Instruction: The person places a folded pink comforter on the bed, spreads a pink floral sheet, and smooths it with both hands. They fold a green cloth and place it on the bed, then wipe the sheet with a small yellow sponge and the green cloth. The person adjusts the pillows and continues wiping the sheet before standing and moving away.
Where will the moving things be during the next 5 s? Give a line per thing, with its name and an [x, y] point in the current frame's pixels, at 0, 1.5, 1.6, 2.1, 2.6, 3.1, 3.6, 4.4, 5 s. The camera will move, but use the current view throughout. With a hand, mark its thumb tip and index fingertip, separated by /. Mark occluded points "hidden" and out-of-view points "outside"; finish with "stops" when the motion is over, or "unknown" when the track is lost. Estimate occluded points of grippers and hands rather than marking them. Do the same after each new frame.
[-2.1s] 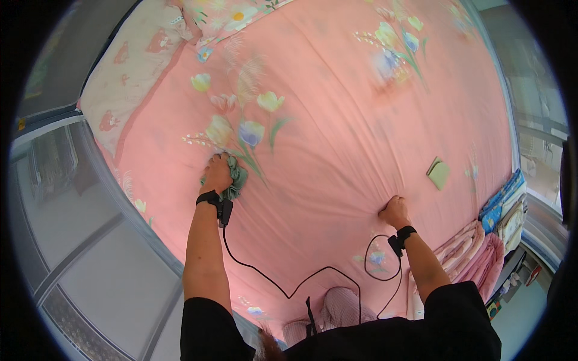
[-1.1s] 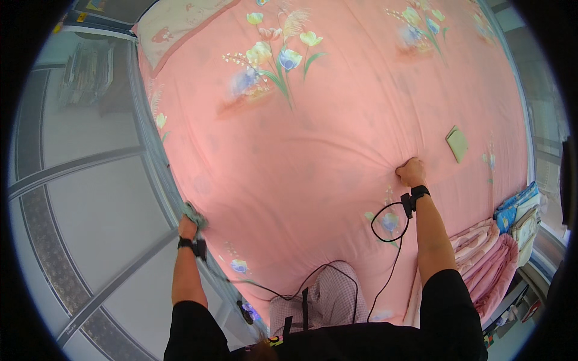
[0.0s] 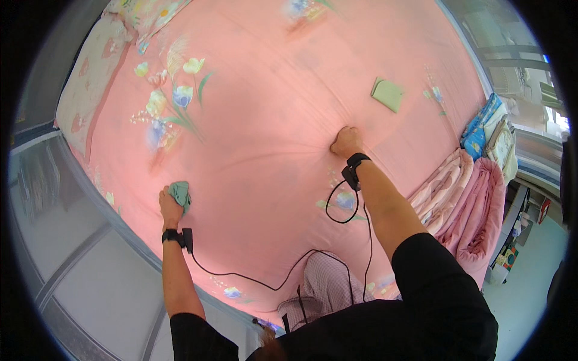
green cleaning cloth: [181, 195] [204, 174] [205, 175] [206, 175] [201, 181] [196, 181] [189, 187] [244, 99] [306, 13]
left hand: [179, 197]/[171, 184] [190, 162]/[179, 150] [190, 163]/[179, 151] [191, 163]/[181, 152] [188, 168]/[178, 157] [184, 167]/[173, 154] [175, 174]/[170, 159] [232, 89]/[234, 78] [305, 3]/outside
right hand: [339, 142]/[347, 134] [172, 81]/[169, 65] [165, 76]/[161, 61] [336, 12]/[348, 14] [224, 78]/[215, 63] [281, 109]/[276, 89] [352, 46]/[362, 33] [352, 50]/[361, 36] [345, 52]/[349, 41]

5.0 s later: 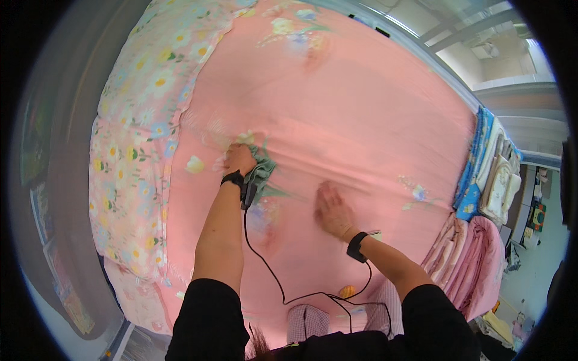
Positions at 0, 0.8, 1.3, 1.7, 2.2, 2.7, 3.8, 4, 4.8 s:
green cleaning cloth: [258, 169] [235, 183] [271, 22] [361, 39] [306, 96] [301, 100] [296, 101] [291, 101] [297, 99]
left hand: [250, 158]/[245, 150] [225, 174]/[224, 171] [281, 22]/[273, 20] [355, 34]/[350, 30] [306, 87]/[298, 76] [301, 89]/[292, 79] [300, 89]/[290, 77] [295, 90]/[287, 77] [301, 88]/[296, 81]
right hand: [316, 215]/[314, 198] [375, 65]/[375, 49] [375, 68]/[374, 50] [376, 68]/[375, 50] [376, 62]/[378, 46] [410, 114]/[419, 98] [438, 164]/[441, 167] [396, 50]/[403, 47] [383, 51]/[387, 39]

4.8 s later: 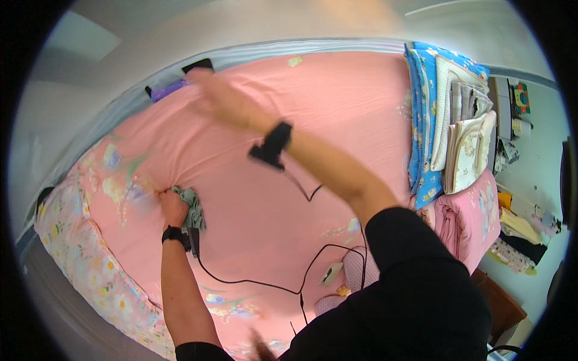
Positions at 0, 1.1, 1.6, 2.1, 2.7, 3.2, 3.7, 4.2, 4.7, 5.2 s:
green cleaning cloth: [191, 208] [176, 187] [259, 306] [282, 296] [272, 287] [268, 283] [268, 284] [258, 283] [249, 288] [372, 305]
pale green wallet: [331, 273] [331, 273] [331, 273] [331, 273] [331, 273] [340, 291] [354, 283] [359, 260] [356, 253] [357, 253]
left hand: [185, 195]/[176, 189] [173, 178]/[164, 174] [252, 309]/[244, 303] [277, 298]/[267, 297] [267, 289]/[257, 290] [265, 288]/[258, 287] [263, 286]/[258, 287] [254, 283]/[248, 285] [248, 287]/[241, 288] [369, 307]/[361, 306]
right hand: [210, 108]/[204, 80] [332, 189]/[336, 176] [328, 184]/[335, 169] [325, 172]/[333, 164] [326, 182]/[330, 175] [343, 293]/[334, 284] [357, 284]/[353, 275] [357, 264]/[361, 247] [354, 259]/[357, 239] [354, 259]/[353, 246]

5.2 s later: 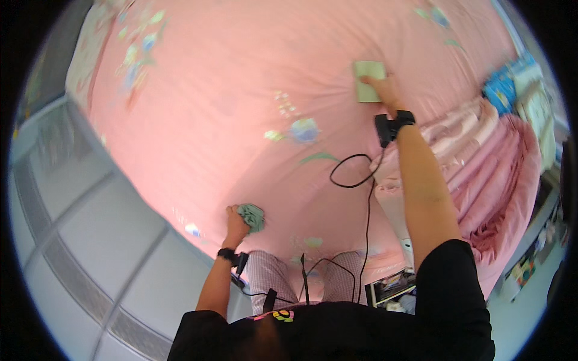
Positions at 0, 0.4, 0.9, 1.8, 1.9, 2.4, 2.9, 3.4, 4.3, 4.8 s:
green cleaning cloth: [250, 217] [258, 208] [261, 200] [284, 285] [285, 286] [283, 286] [276, 283] [320, 304] [298, 290] [295, 294]
pale green wallet: [369, 81] [374, 78] [383, 69] [329, 225] [328, 224] [327, 225] [324, 285] [399, 263] [398, 277] [399, 295]
left hand: [244, 212]/[239, 197] [252, 208]/[244, 201] [254, 195]/[247, 193] [285, 286]/[277, 286] [284, 289]/[277, 288] [280, 289]/[277, 287] [274, 287]/[272, 285] [317, 301]/[317, 298] [308, 288]/[305, 286] [307, 295]/[304, 294]
right hand: [362, 77]/[371, 79] [367, 73]/[371, 77] [374, 63]/[381, 70] [323, 227]/[327, 210] [324, 226]/[328, 210] [322, 228]/[327, 211] [329, 284]/[329, 275] [393, 262]/[402, 251] [394, 276]/[404, 267] [396, 295]/[405, 287]

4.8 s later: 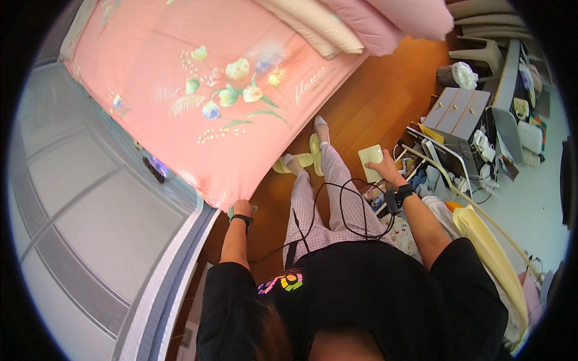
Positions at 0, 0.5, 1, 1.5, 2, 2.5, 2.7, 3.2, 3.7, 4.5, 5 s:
green cleaning cloth: [234, 211] [257, 215] [219, 218] [221, 207] [236, 194] [286, 154] [300, 114] [454, 73] [524, 81] [494, 28] outside
pale green wallet: [372, 163] [417, 183] [470, 218] [488, 204] [504, 155] [504, 149] [510, 145] [518, 144] [515, 155] [517, 140] [533, 99]
small round yellow-orange sponge: hidden hidden hidden [468, 204] [488, 161] [490, 155] [494, 149] [497, 154] [500, 160] [518, 124] [525, 107]
left hand: [251, 210]/[248, 212] [250, 212]/[250, 199] [217, 216]/[215, 212] [216, 206]/[213, 205] [226, 192]/[222, 185] [270, 149]/[264, 136] [284, 109]/[273, 97] [437, 57]/[412, 37] [510, 67]/[489, 40] [477, 22]/[470, 23] outside
right hand: [367, 164]/[379, 155] [408, 175]/[414, 168] [460, 197]/[462, 186] [479, 186]/[474, 175] [491, 148]/[485, 141] [493, 146]/[485, 135] [498, 142]/[491, 131] [506, 140]/[498, 129] [504, 152]/[497, 140] [507, 147]/[502, 140] [526, 106]/[520, 101]

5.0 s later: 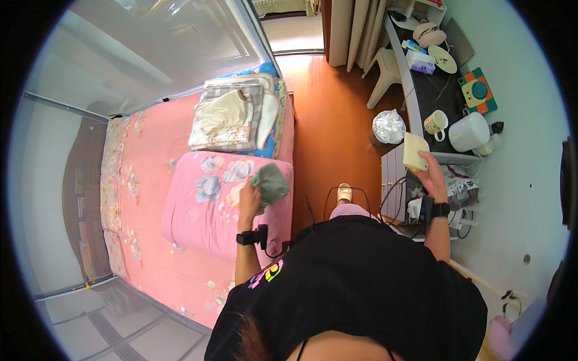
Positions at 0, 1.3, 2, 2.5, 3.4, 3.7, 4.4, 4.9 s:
green cleaning cloth: [270, 185] [225, 110] stops
pale green wallet: [415, 151] [419, 88] [436, 104] [444, 113] [442, 99] hidden hidden hidden
small round yellow-orange sponge: [415, 169] [422, 101] hidden hidden [443, 98] hidden hidden hidden
left hand: [260, 180]/[259, 174] [248, 114]/[249, 115] [260, 93]/[260, 95] [265, 94]/[264, 97] [250, 150]/[251, 155] [267, 221]/[271, 223] [276, 281]/[278, 279] [254, 265]/[257, 264]
right hand: [423, 153]/[417, 148] [421, 92]/[422, 98] [434, 111]/[438, 115] [429, 117]/[434, 118] [378, 70]/[381, 70] [364, 78]/[365, 77] [341, 120]/[342, 115] [273, 138]/[276, 138]

